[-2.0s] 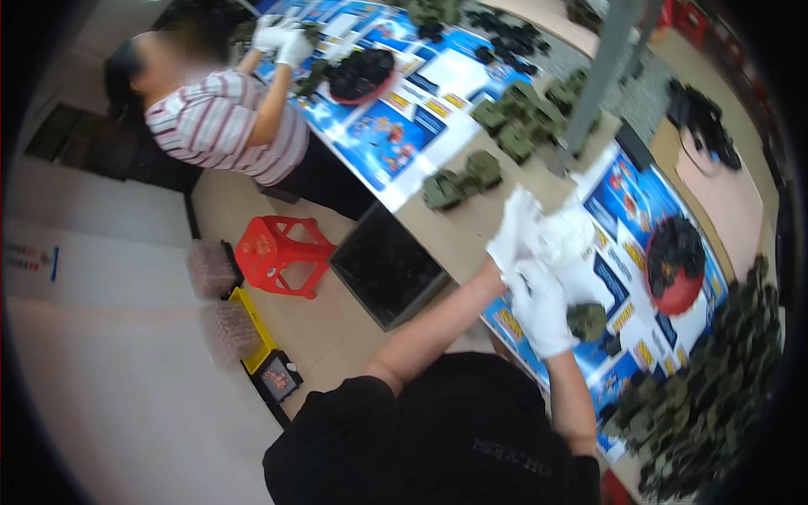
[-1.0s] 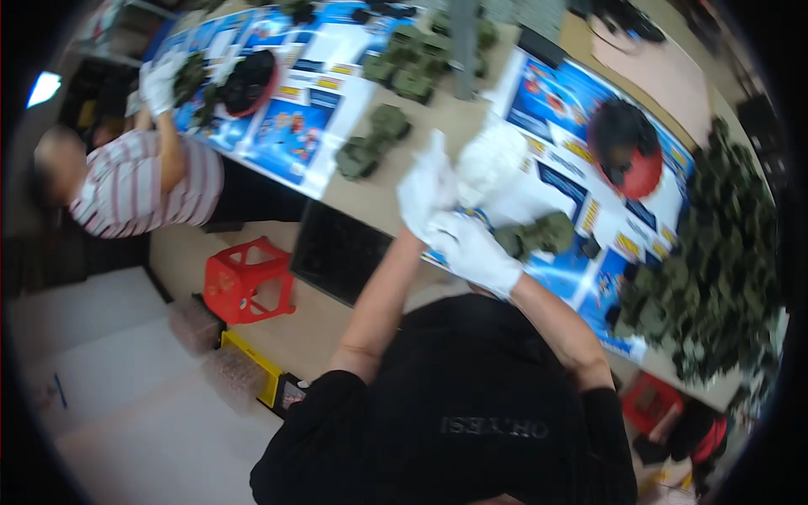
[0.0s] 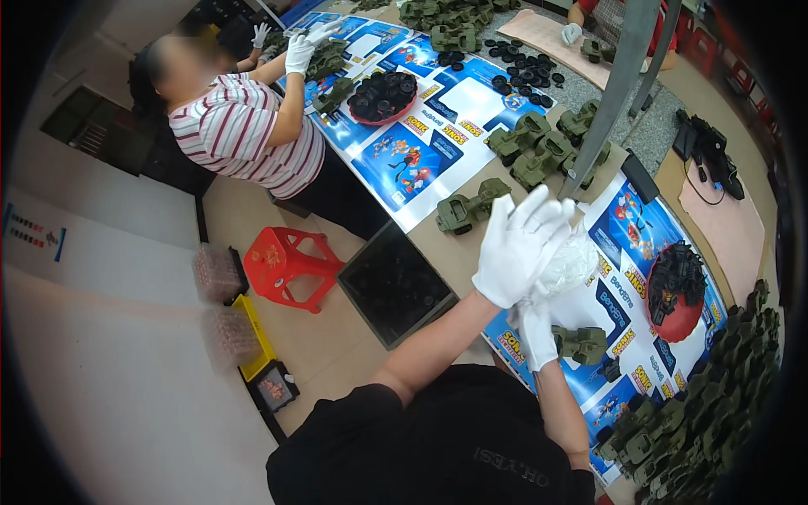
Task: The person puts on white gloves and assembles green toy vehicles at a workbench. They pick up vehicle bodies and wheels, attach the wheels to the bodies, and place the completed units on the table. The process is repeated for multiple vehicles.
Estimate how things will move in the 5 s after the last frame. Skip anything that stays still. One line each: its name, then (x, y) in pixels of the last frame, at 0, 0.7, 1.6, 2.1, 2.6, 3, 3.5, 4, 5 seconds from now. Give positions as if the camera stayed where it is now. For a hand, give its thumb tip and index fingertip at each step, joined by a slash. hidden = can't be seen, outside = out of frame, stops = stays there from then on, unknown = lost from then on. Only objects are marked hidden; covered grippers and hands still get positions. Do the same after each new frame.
left hand: (502, 202)/(549, 196) (500, 213)/(552, 200) (505, 213)/(561, 194) (570, 264)/(572, 227) (567, 268)/(564, 234) (566, 270)/(566, 244) (566, 252)/(563, 215) (564, 259)/(557, 202) (522, 204)/(582, 194)
right hand: (505, 295)/(501, 290) (485, 324)/(489, 324) (591, 282)/(575, 282) (566, 291)/(563, 298) (554, 285)/(555, 298) (536, 301)/(545, 315) (538, 298)/(550, 297) (502, 322)/(515, 317) (549, 316)/(554, 300)

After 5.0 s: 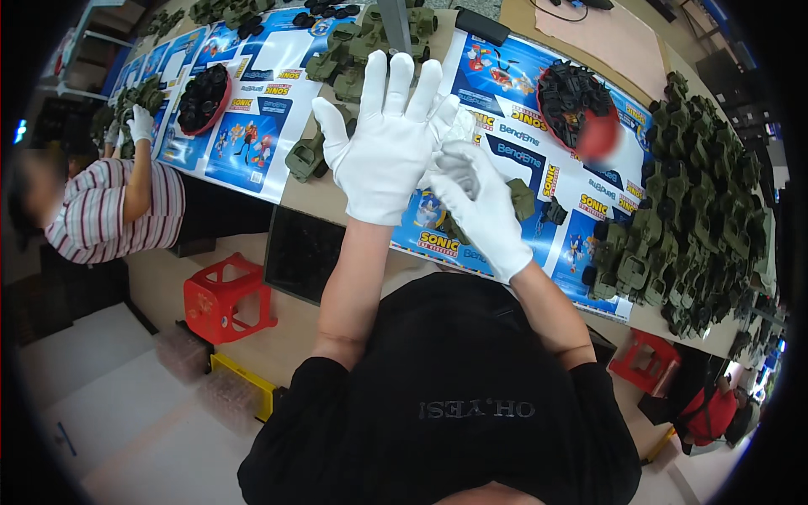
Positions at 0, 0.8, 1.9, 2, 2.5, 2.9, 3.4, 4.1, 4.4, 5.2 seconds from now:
plastic bag of white gloves: (457, 130) (457, 130) (464, 114) (477, 99) hidden hidden hidden hidden hidden hidden
green toy vehicle: (511, 205) (511, 205) (511, 205) (511, 205) (511, 205) (511, 205) (511, 205) (519, 208) (497, 205) (573, 284)
black plastic bumper piece: (553, 212) (553, 212) (553, 212) (553, 212) (553, 212) (553, 212) (553, 212) (553, 212) (555, 213) (612, 252)
left hand: (320, 102)/(379, 53) (334, 105)/(382, 57) (465, 176)/(446, 141) (481, 182)/(459, 131) (469, 213)/(470, 178) (422, 226)/(418, 205) (538, 231)/(533, 222) (515, 227)/(507, 196) (498, 225)/(484, 194) (589, 301)/(556, 260)
right hand: (424, 192)/(424, 174) (397, 207)/(394, 194) (446, 156)/(462, 120) (451, 157)/(483, 103) unknown

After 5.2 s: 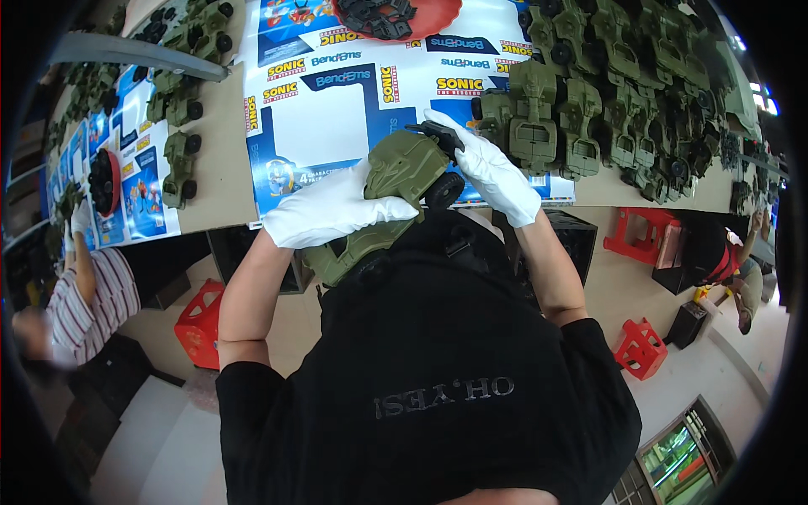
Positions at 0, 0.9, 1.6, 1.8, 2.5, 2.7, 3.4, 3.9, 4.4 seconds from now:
green toy vehicle: (383, 202) (396, 202) (422, 232) (428, 251) (375, 142) (416, 115) hidden hidden hidden
black plastic bumper piece: (439, 135) (445, 138) (465, 220) (469, 245) (388, 71) (438, 48) hidden hidden hidden
left hand: (418, 213)/(392, 173) (432, 200)/(416, 178) (397, 249)/(402, 191) (402, 256)/(411, 209) (414, 150)/(399, 123) (456, 118)/(435, 92) (462, 143)/(460, 135) (366, 186)/(360, 180) (359, 215)/(352, 216)
right hand: (464, 149)/(424, 119) (457, 153)/(429, 125) (445, 147)/(412, 161) (442, 181)/(423, 203) (461, 124)/(461, 103) (434, 197)/(475, 121) (735, 94)/(749, 103) unknown

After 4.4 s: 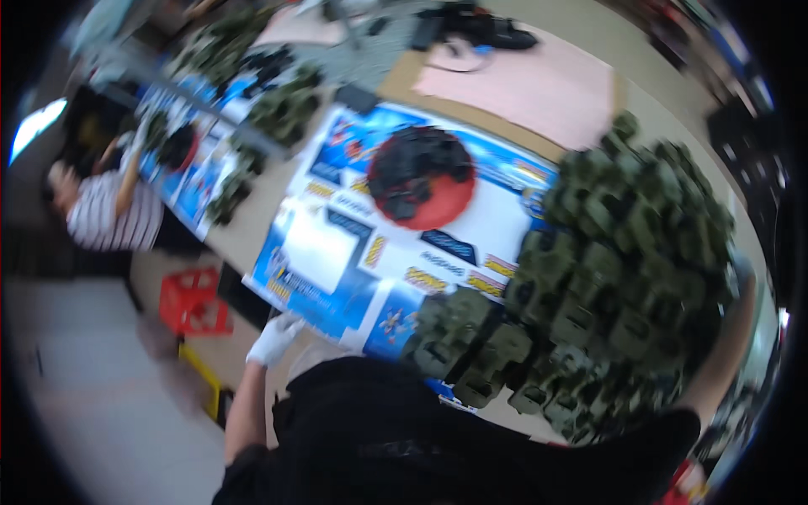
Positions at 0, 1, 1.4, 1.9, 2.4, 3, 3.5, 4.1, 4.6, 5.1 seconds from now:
green toy vehicle: (235, 187) (240, 202) (250, 261) (279, 300) (276, 326) (276, 325) (277, 328) (273, 332) stops
black plastic bumper piece: hidden hidden hidden (347, 267) (324, 309) (329, 308) (328, 312) (329, 315) (327, 319) (318, 344)
left hand: (302, 328)/(302, 323) (243, 209)/(235, 186) (247, 256)/(266, 254) (266, 313)/(288, 301) (276, 341)/(310, 304) (281, 337)/(306, 306) (282, 339)/(301, 308) (280, 343)/(304, 314) (282, 347)/(307, 309) (272, 357)/(298, 314)
right hand: (718, 221)/(719, 222) (398, 302)/(408, 296) (433, 189)/(459, 187) (342, 272)/(352, 249) (321, 316)/(323, 293) (326, 305)/(325, 291) (329, 303)/(324, 291) (327, 307)/(323, 295) (328, 309)/(320, 296) (320, 310)/(317, 310)

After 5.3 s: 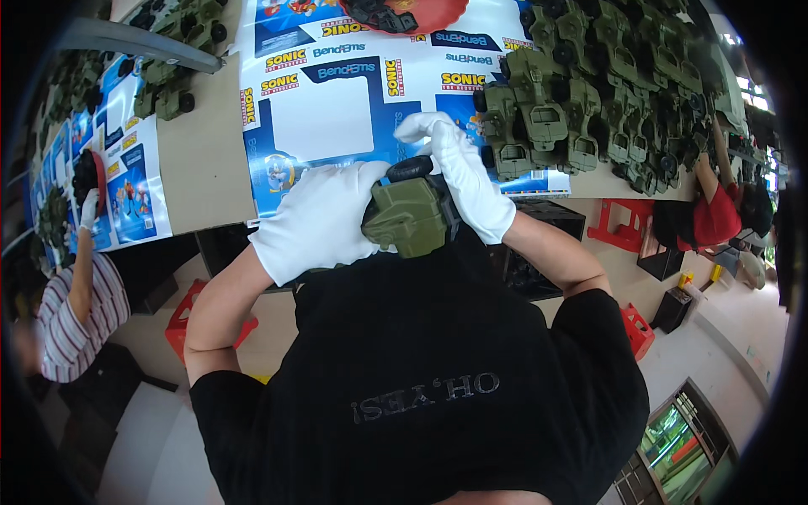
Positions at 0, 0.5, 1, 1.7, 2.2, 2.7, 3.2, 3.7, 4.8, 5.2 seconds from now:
green toy vehicle: (399, 217) (396, 250) (365, 111) outside outside outside outside outside hidden hidden
black plastic bumper piece: (447, 206) (436, 245) (355, 53) hidden hidden hidden hidden hidden hidden hidden
green toy vehicle: hidden hidden hidden hidden (171, 93) (185, 108) (277, 136) (332, 150) (373, 203) (377, 196)
black plastic bumper piece: hidden hidden hidden hidden hidden hidden hidden hidden (423, 158) (447, 126)
left hand: (384, 236)/(374, 176) (368, 253)/(369, 218) (388, 105)/(377, 98) (335, 100)/(328, 94) (189, 104)/(156, 111) (214, 120)/(174, 137) (272, 167)/(248, 129) (341, 176)/(353, 122) (390, 234)/(378, 167) (408, 223)/(373, 171)
right hand: (443, 123)/(405, 144) (419, 185)/(390, 202) (406, 150)/(437, 82) outside (467, 20)/(482, 9) (417, 45)/(427, 32) (392, 69)/(401, 55) (416, 24)/(425, 15) (442, 136)/(423, 138) (478, 84)/(415, 109)

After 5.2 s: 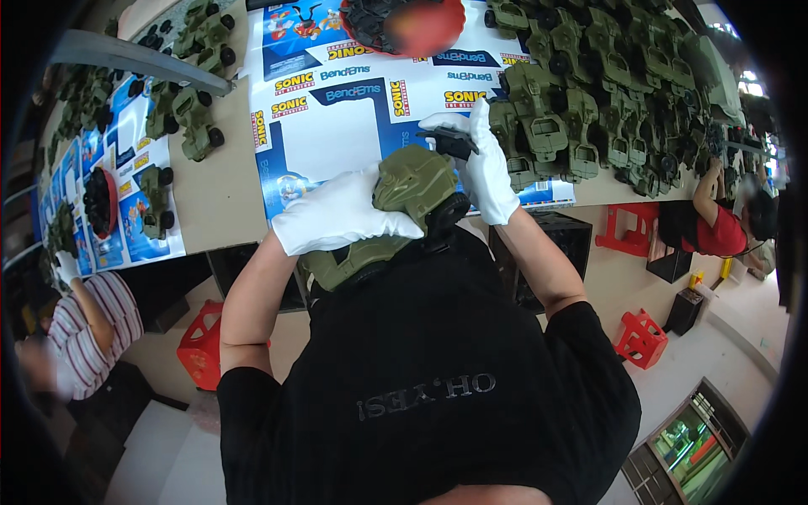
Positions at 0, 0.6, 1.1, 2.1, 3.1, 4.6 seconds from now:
green toy vehicle: (389, 212) (396, 211) (393, 217) (395, 218) (397, 259) (404, 169)
black plastic bumper piece: (452, 143) (445, 148) (448, 155) (446, 157) (450, 254) (416, 104)
left hand: (419, 237)/(384, 189) (428, 224)/(384, 189) (430, 230)/(369, 193) (432, 230)/(389, 195) (373, 252)/(392, 216) (414, 189)/(414, 131)
right hand: (479, 101)/(421, 128) (460, 111)/(410, 138) (459, 119)/(409, 137) (459, 121)/(411, 139) (444, 193)/(409, 210) (426, 180)/(440, 99)

